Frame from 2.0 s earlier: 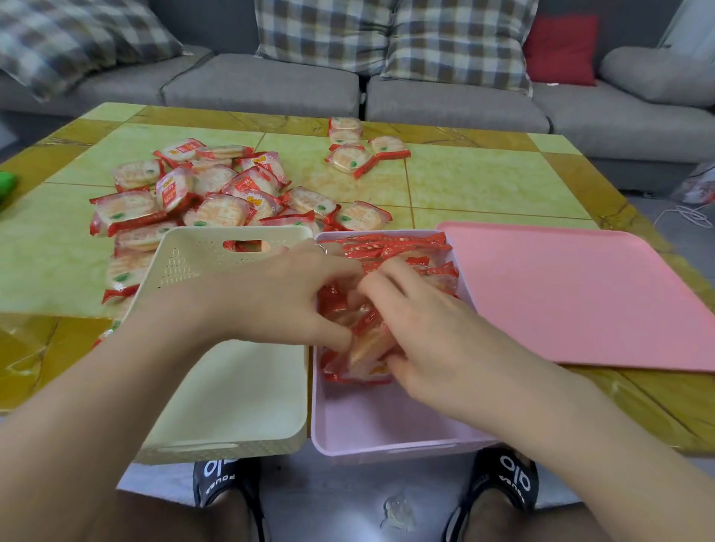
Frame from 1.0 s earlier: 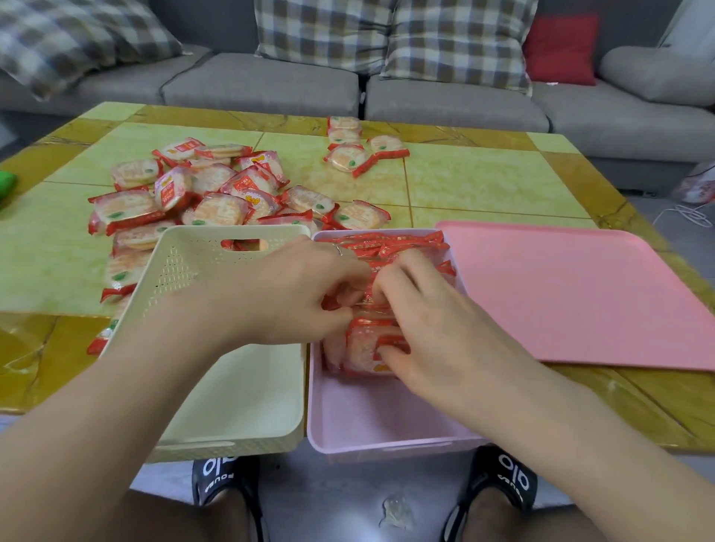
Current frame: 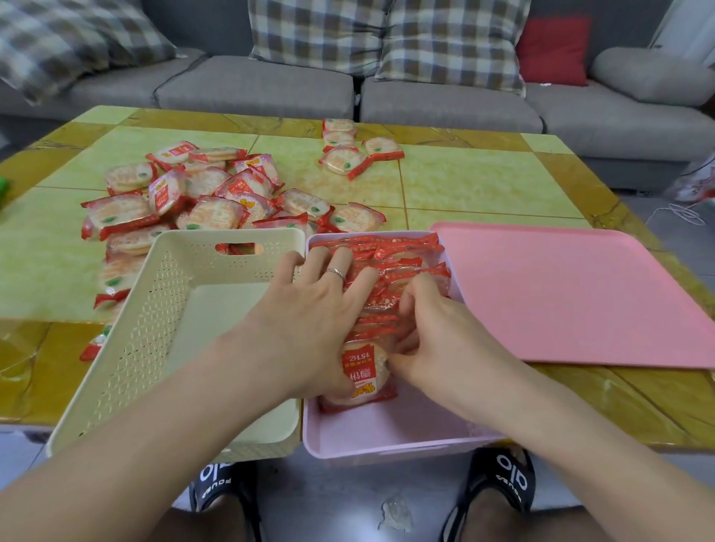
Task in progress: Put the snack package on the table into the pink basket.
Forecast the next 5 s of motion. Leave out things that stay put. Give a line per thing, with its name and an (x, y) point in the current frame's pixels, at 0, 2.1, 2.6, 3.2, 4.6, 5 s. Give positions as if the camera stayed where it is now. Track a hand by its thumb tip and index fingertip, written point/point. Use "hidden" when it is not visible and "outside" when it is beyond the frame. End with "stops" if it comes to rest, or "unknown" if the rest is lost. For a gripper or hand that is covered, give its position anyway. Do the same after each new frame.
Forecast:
red-edged rice cracker packet: (360, 374) (370, 388) stops
bunch of rice cracker packets: (301, 208) (296, 211) (291, 213) (295, 215) (300, 198) (339, 108)
left hand: (357, 379)/(370, 273) (295, 244)/(263, 188) (289, 243)/(245, 189) (297, 248)/(268, 190) (309, 220)/(289, 163) (348, 145)/(330, 58)
right hand: (378, 346)/(399, 313) (296, 193)/(330, 205) (294, 188)/(327, 189) (277, 187)/(314, 202) (303, 139)/(289, 189) (355, 17)/(320, 91)

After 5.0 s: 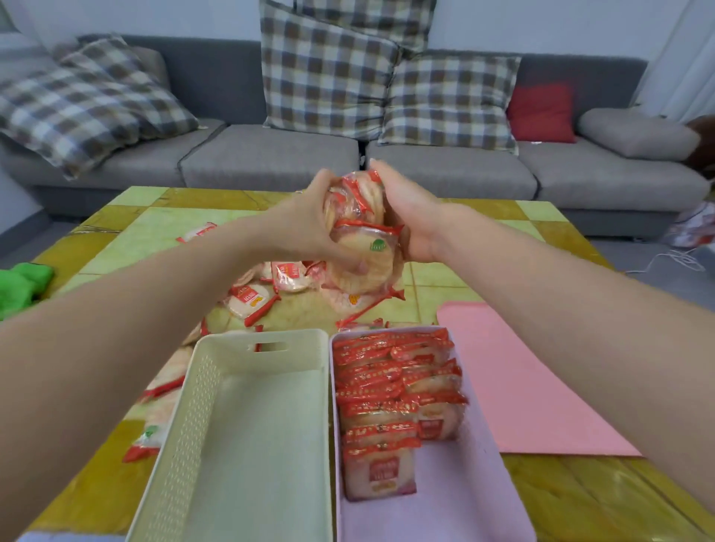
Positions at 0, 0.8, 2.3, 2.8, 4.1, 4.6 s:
red-edged rice cracker packet: (380, 469) (380, 469) (380, 469) (380, 469) (380, 469) (391, 523)
bunch of rice cracker packets: (360, 240) (409, 361) (457, 376) (480, 373) (482, 403) (480, 405)
left hand: (369, 273)/(350, 193) (409, 407)/(393, 290) (460, 411)/(438, 336) (433, 444)/(424, 383) (404, 496)/(423, 447) (396, 537)/(408, 507)
right hand: (371, 163)/(341, 213) (442, 313)/(437, 316) (473, 358)/(479, 350) (503, 356)/(506, 347) (499, 379)/(500, 373) (498, 382)/(499, 374)

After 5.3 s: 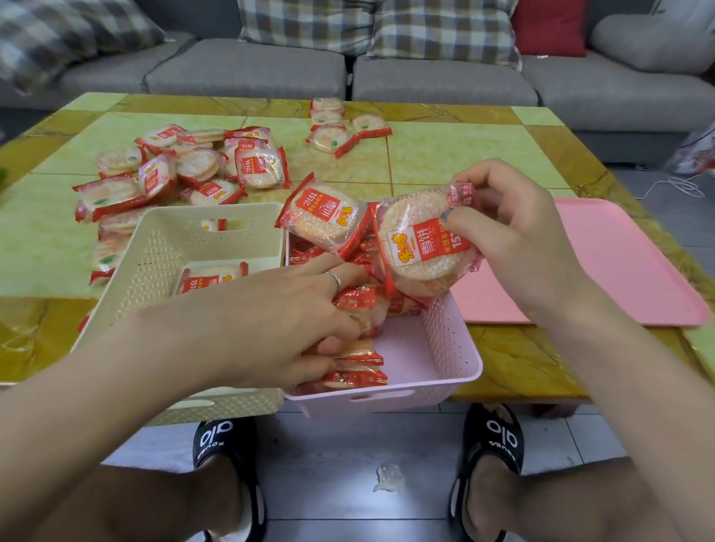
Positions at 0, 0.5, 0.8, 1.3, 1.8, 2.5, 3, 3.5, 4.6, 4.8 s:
red-edged rice cracker packet: (349, 378) (341, 361) (339, 379) stops
bunch of rice cracker packets: (426, 241) (424, 241) (423, 242) (422, 246) (411, 268) (419, 267) (394, 297) (386, 302) (395, 303) (406, 323)
red-edged rice cracker packet: (325, 216) (325, 216) (325, 216) (325, 216) (325, 216) (325, 216) (325, 216) (325, 216) (315, 203) (323, 200)
left hand: (340, 366)/(326, 350) (338, 333)/(311, 330) (331, 340)/(336, 315) (365, 341)/(373, 305) (371, 347)/(396, 304) (357, 286)/(361, 266) (346, 294)/(356, 269) (345, 274)/(347, 258) (317, 195)/(288, 160) (320, 194)/(300, 157)
right hand: (445, 213)/(444, 203) (443, 214)/(443, 204) (441, 215)/(439, 205) (439, 221)/(440, 210) (431, 251)/(423, 233) (430, 252)/(393, 210) (407, 306)/(378, 259) (415, 306)/(368, 258) (393, 298)/(376, 250) (378, 248)/(380, 204)

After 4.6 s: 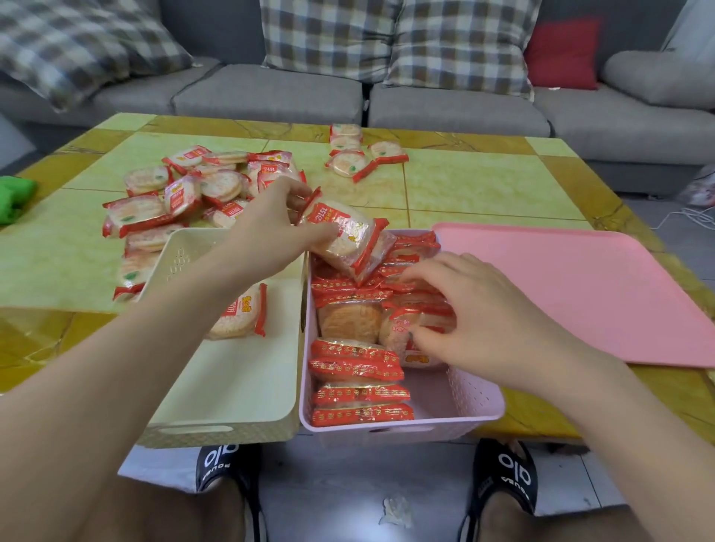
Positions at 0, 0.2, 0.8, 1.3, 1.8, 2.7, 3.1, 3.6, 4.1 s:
bunch of rice cracker packets: (413, 333) (425, 354) stops
red-edged rice cracker packet: (341, 232) (348, 231) (372, 267) (356, 306) (352, 324) (353, 333) stops
rice cracker packet with green logo: (374, 253) (374, 253) (374, 253) (374, 253) (374, 253) (355, 244) (358, 248) (359, 249) (433, 240)
left hand: (340, 223)/(313, 187) (344, 222)/(325, 185) (347, 258)/(330, 228) (332, 318)/(307, 310) (338, 314)/(332, 306) (338, 227)/(312, 208) (327, 221)/(327, 217) (321, 219)/(318, 234) (379, 230)/(377, 257)
right hand: (413, 329)/(397, 279) (400, 279)/(404, 236) (395, 269)/(391, 218) (380, 310)/(368, 282) (376, 317)/(366, 312) (435, 257)/(419, 245) (406, 254)/(410, 221) (390, 261)/(393, 229) (456, 227)/(468, 207)

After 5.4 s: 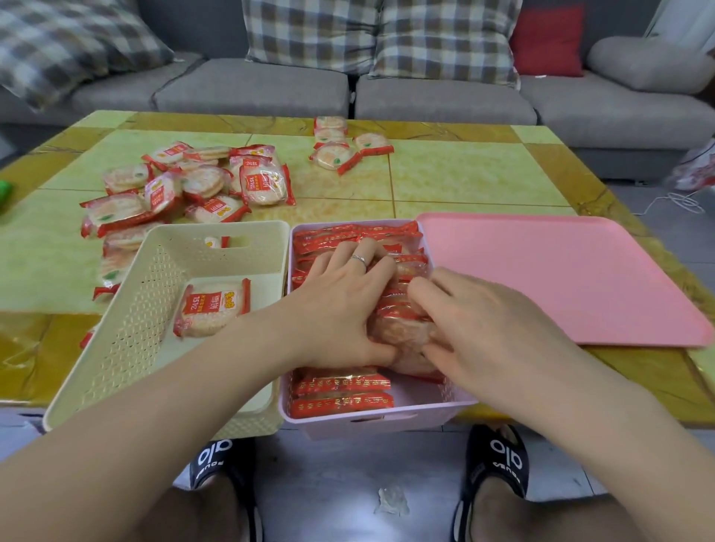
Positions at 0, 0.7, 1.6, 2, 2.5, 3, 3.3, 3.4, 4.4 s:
rice cracker packet with green logo: (402, 339) (409, 346) hidden hidden (410, 354) (410, 354) hidden hidden hidden
small stack of rice cracker packets: (263, 182) (263, 182) (265, 188) (270, 174) (318, 156) (400, 235) (412, 330) (409, 347) (399, 363)
left hand: (403, 355)/(391, 284) (407, 335)/(390, 273) (268, 192)/(237, 169) (262, 182)/(254, 145) (304, 134)/(307, 116) (390, 283)/(386, 183) (387, 370)/(403, 273) (389, 377)/(399, 287) (375, 366)/(400, 285)
right hand: (432, 353)/(425, 324) (413, 317)/(403, 305) (264, 188)/(276, 183) (270, 170)/(284, 157) (310, 117)/(305, 134) (402, 242)/(409, 217) (423, 354)/(380, 305) (415, 362)/(391, 323) (384, 399)/(375, 321)

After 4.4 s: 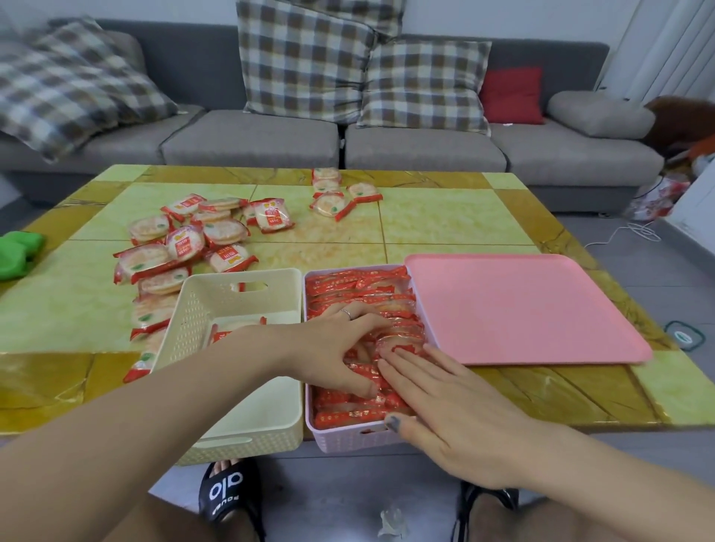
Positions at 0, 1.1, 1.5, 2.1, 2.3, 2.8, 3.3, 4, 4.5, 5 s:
small stack of rice cracker packets: (397, 386) (413, 384) (418, 384) (418, 384) (418, 384) (418, 384) (418, 384) hidden hidden hidden
pair of rice cracker packets: (271, 215) (267, 211) (281, 201) (380, 243) (403, 270) (430, 300) (443, 318) (436, 371) (432, 385) (427, 383)
left hand: (378, 387)/(394, 320) (251, 242)/(234, 223) (258, 188)/(246, 208) (359, 208)/(362, 239) (375, 232)/(378, 249) (383, 302)/(390, 298) (417, 399)/(399, 315) (424, 396)/(410, 316) (399, 396)/(404, 321) (398, 389)/(412, 356)
right hand: (387, 411)/(377, 350) (262, 216)/(288, 205) (294, 209)/(300, 200) (385, 226)/(373, 236) (405, 251)/(403, 256) (425, 290)/(420, 272) (435, 315)/(434, 279) (436, 380)/(437, 333) (435, 401)/(420, 371) (434, 387)/(419, 365)

